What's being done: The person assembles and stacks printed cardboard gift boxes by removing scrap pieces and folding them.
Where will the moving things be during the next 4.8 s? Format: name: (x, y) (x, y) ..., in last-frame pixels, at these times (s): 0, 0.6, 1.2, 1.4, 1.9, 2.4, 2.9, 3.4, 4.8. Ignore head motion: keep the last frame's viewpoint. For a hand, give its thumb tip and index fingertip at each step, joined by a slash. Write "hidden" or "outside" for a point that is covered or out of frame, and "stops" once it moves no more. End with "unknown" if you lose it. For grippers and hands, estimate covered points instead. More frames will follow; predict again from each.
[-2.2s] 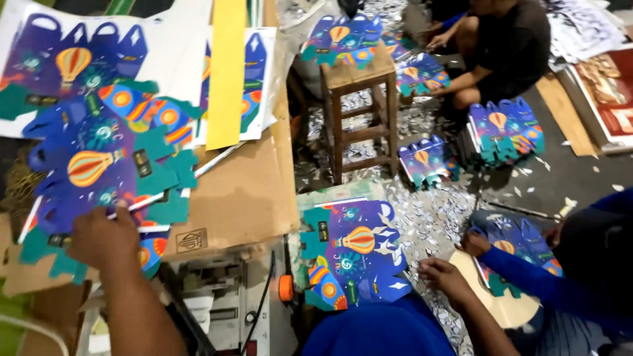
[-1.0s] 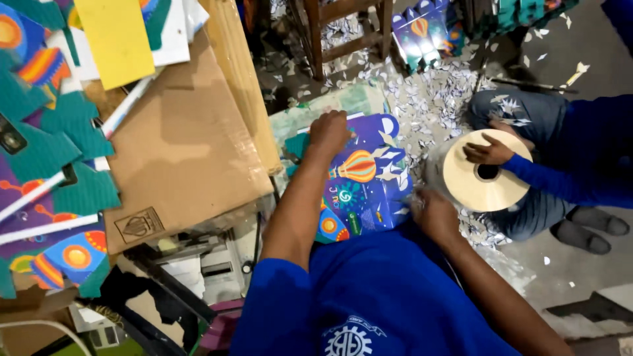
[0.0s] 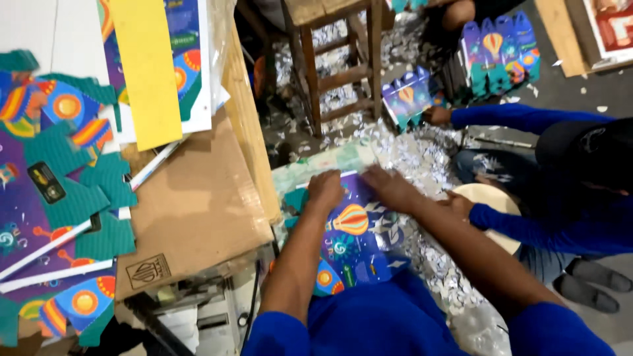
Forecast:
purple balloon-print box blank: (346, 235) (344, 224) (342, 226) (344, 230) (347, 240) (355, 242) (342, 241) (345, 248) (350, 237)
left hand: (345, 189)/(338, 176) (345, 181)/(337, 168) (343, 175)/(342, 158) (346, 182)/(340, 161) (358, 188)/(354, 175) (369, 191)/(369, 180) (351, 186)/(345, 169) (352, 190)/(349, 180) (342, 179)/(332, 166)
right hand: (378, 199)/(365, 175) (379, 177)/(386, 168) (378, 177)/(388, 162) (378, 177)/(385, 164) (379, 176)/(385, 174) (394, 175)/(398, 165) (382, 206)/(382, 199) (382, 212)/(385, 193) (408, 240)/(406, 229)

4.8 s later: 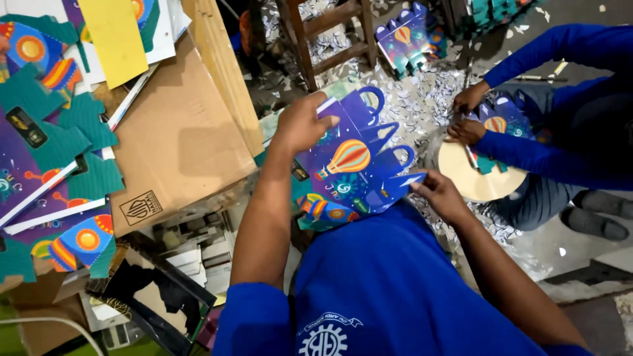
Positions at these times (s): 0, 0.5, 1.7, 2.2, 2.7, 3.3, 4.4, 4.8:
purple balloon-print box blank: (346, 173) (383, 184) (376, 169) (375, 159) (347, 114) outside outside outside
left hand: (338, 122)/(326, 111) (392, 156)/(383, 141) (359, 136)/(342, 124) (318, 182)/(310, 170) (269, 203)/(271, 192) (23, 170)/(55, 176) (335, 131)/(333, 116) (332, 120)/(331, 113)
right hand: (412, 185)/(410, 175) (420, 183)/(420, 179) (446, 183)/(441, 171) (427, 161)/(429, 152) (452, 123)/(454, 86) (408, 152)/(405, 141) (384, 194)/(383, 184) (356, 183)/(352, 156)

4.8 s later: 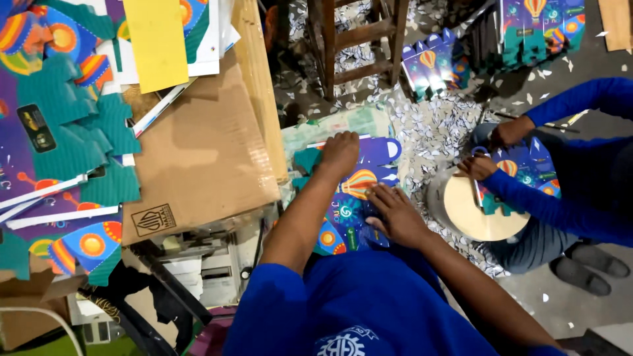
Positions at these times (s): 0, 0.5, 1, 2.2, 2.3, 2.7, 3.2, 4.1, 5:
purple balloon-print box blank: (353, 200) (353, 200) (354, 209) (359, 219) (361, 220) (357, 223) (361, 228) (360, 226) (371, 229)
left hand: (352, 148)/(353, 141) (351, 148)/(353, 139) (350, 165)/(351, 143) (369, 176)/(365, 163) (375, 182)/(370, 172) (367, 179)/(361, 167) (371, 183)/(363, 169) (373, 183)/(365, 171) (386, 194)/(382, 184)
right hand: (371, 220)/(371, 192) (393, 214)/(398, 192) (396, 163)/(403, 151) (396, 189)/(395, 186) (396, 188)/(395, 186) (396, 190)/(399, 178) (403, 201)/(402, 189) (401, 199)/(402, 189) (409, 211)/(412, 201)

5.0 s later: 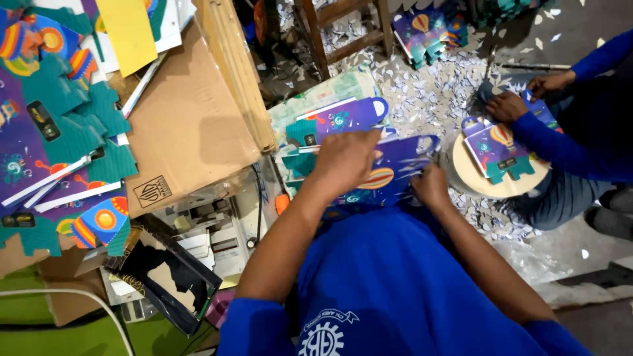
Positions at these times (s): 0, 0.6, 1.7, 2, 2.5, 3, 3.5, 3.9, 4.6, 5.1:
purple balloon-print box blank: (368, 188) (356, 174) (370, 177) (362, 177) (378, 176) (474, 129) (151, 36) (21, 99) (34, 102) (34, 102)
left hand: (374, 150)/(370, 141) (347, 125)/(335, 113) (368, 133)/(358, 127) (353, 129)/(342, 115) (378, 148)/(371, 141) (407, 183)/(407, 174) (79, 160)/(97, 156) (31, 162)/(62, 187) (160, 126)/(136, 123) (352, 112)/(351, 104)
right hand: (413, 173)/(415, 162) (420, 179)/(418, 170) (428, 192)/(430, 156) (419, 201)/(417, 163) (434, 201)/(437, 182) (496, 128)/(482, 115) (455, 130)/(439, 119) (438, 146)/(433, 137) (409, 178)/(409, 168) (392, 189)/(391, 172)

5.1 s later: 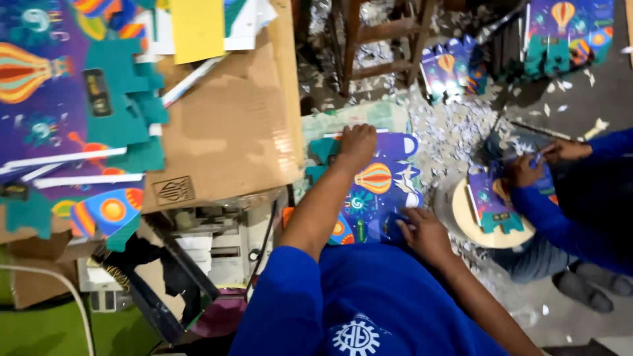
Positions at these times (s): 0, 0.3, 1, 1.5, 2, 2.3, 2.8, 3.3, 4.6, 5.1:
purple balloon-print box blank: (366, 193) (366, 193) (364, 202) (364, 203) (364, 208) (367, 211) (366, 208) (369, 207) (391, 216) (375, 221)
left hand: (370, 140)/(371, 131) (365, 139)/(366, 132) (374, 162)/(371, 136) (379, 153)/(377, 144) (386, 168)/(382, 154) (387, 170)/(383, 160) (381, 160)/(374, 142) (380, 156)/(373, 138) (407, 203)/(397, 190) (392, 197)/(383, 183)
right hand: (396, 227)/(398, 209) (384, 208)/(391, 178) (411, 155)/(413, 147) (405, 170)/(428, 148) (405, 182)/(407, 178) (408, 187)/(420, 171) (414, 203)/(413, 197) (417, 222)/(416, 204) (419, 215)/(425, 210) (427, 206)/(416, 208)

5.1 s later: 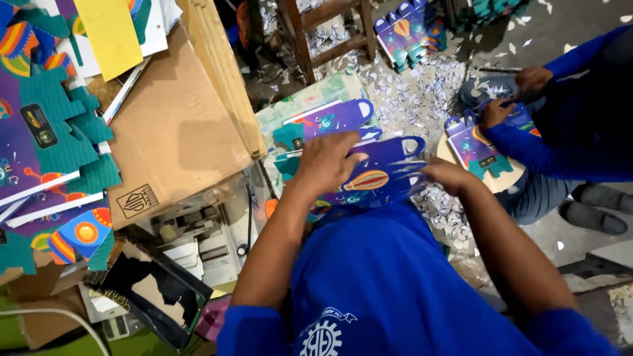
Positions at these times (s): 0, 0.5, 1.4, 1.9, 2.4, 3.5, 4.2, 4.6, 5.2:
purple balloon-print box blank: (362, 188) (363, 187) outside outside outside stops
purple balloon-print box blank: (326, 143) (326, 143) (326, 143) (326, 143) (326, 143) (344, 164) (349, 173) stops
left hand: (364, 156)/(353, 145) (364, 165)/(353, 154) outside (26, 158)/outside (337, 123)/(337, 110) (342, 129)/(340, 108) (354, 129)/(356, 118) (354, 128)/(355, 117) (351, 136)/(346, 119)
right hand: (415, 164)/(407, 169) (411, 167)/(402, 170) (442, 166)/(441, 162) (439, 167)/(439, 166) (411, 163)/(414, 159) (391, 139)/(399, 123) (391, 131)/(406, 110) (388, 135)/(397, 122) (387, 150)/(386, 144)

